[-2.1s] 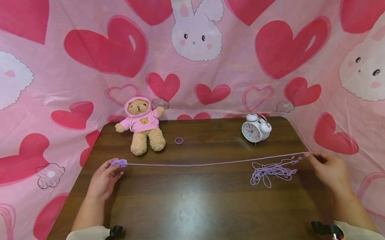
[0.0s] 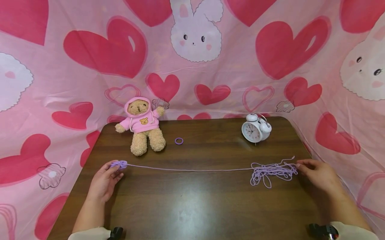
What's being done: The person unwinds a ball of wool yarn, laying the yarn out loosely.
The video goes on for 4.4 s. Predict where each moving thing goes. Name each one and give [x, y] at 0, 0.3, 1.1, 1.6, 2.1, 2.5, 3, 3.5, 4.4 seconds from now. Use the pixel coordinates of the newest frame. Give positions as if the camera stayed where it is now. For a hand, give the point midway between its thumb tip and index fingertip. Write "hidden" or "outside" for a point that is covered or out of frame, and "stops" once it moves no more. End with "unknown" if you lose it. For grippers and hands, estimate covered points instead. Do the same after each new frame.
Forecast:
purple wool yarn ball: [120, 164] [122, 164] [128, 161] [136, 160] [146, 158] [154, 158] [164, 158] [175, 159] [185, 162]
left hand: [116, 164] [118, 163] [124, 161] [133, 159] [143, 158] [151, 158] [162, 158] [174, 159] [184, 162]
right hand: [301, 165] [296, 163] [272, 156] [256, 153] [241, 154] [229, 156] [214, 160] [201, 165] [190, 171]

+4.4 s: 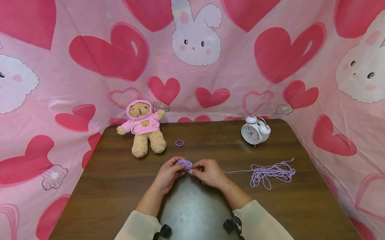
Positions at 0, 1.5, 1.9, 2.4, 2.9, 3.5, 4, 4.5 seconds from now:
purple wool yarn ball: [185, 164] [178, 164] [172, 163] [166, 163] [160, 163] [153, 163] [148, 162] [145, 163]
left hand: [184, 164] [176, 164] [171, 163] [164, 163] [157, 163] [150, 162] [146, 162] [142, 162]
right hand: [190, 172] [203, 168] [211, 167] [222, 164] [233, 163] [249, 163] [262, 162] [276, 161]

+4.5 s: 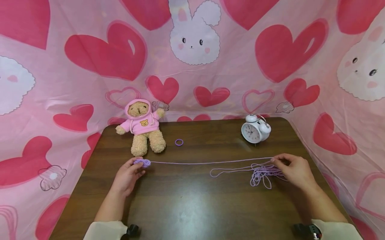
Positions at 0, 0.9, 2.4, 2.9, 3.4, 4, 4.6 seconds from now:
purple wool yarn ball: [144, 163] [132, 163] [124, 165] [128, 166] [130, 166] stops
left hand: [141, 162] [128, 162] [118, 164] [123, 164] [125, 164] stops
right hand: [276, 160] [298, 164] [303, 172] [300, 173] [300, 172] [304, 168] [292, 165]

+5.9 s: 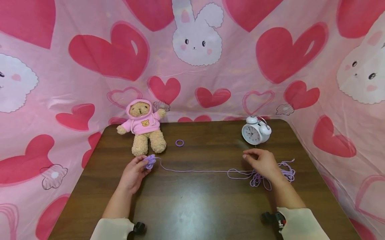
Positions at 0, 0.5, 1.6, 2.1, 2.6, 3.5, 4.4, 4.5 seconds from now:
purple wool yarn ball: [150, 161] [159, 162] [182, 163] [188, 164] [188, 165] [177, 166] [163, 167] [161, 167]
left hand: [146, 161] [155, 161] [178, 161] [185, 163] [185, 164] [174, 163] [159, 163] [158, 163]
right hand: [245, 155] [232, 157] [202, 162] [194, 166] [197, 166] [212, 164] [230, 164] [232, 164]

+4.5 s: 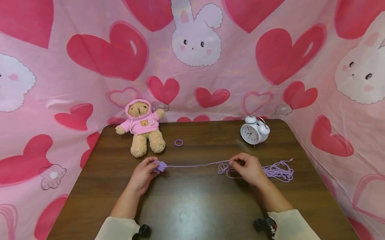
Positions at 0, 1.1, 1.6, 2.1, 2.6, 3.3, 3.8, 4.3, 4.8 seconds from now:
purple wool yarn ball: [161, 167] [148, 165] [144, 165] [138, 168] [132, 167] [125, 168] stops
left hand: [157, 163] [143, 162] [139, 162] [136, 163] [130, 162] [121, 162] stops
right hand: [231, 163] [257, 163] [268, 164] [280, 162] [294, 162] [305, 165] [301, 170] [301, 172] [307, 172]

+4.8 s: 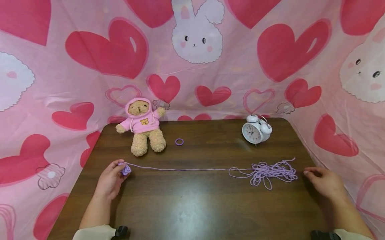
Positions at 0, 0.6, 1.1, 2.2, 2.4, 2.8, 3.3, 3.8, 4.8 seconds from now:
purple wool yarn ball: [126, 170] [131, 169] [137, 166] [155, 165] [159, 164] [166, 164] [175, 166] [182, 168] [184, 169]
left hand: [123, 163] [129, 162] [134, 161] [153, 159] [157, 159] [165, 159] [176, 161] [183, 163] [186, 164]
right hand: [309, 171] [295, 165] [275, 156] [239, 153] [233, 153] [222, 154] [207, 158] [196, 164] [195, 168]

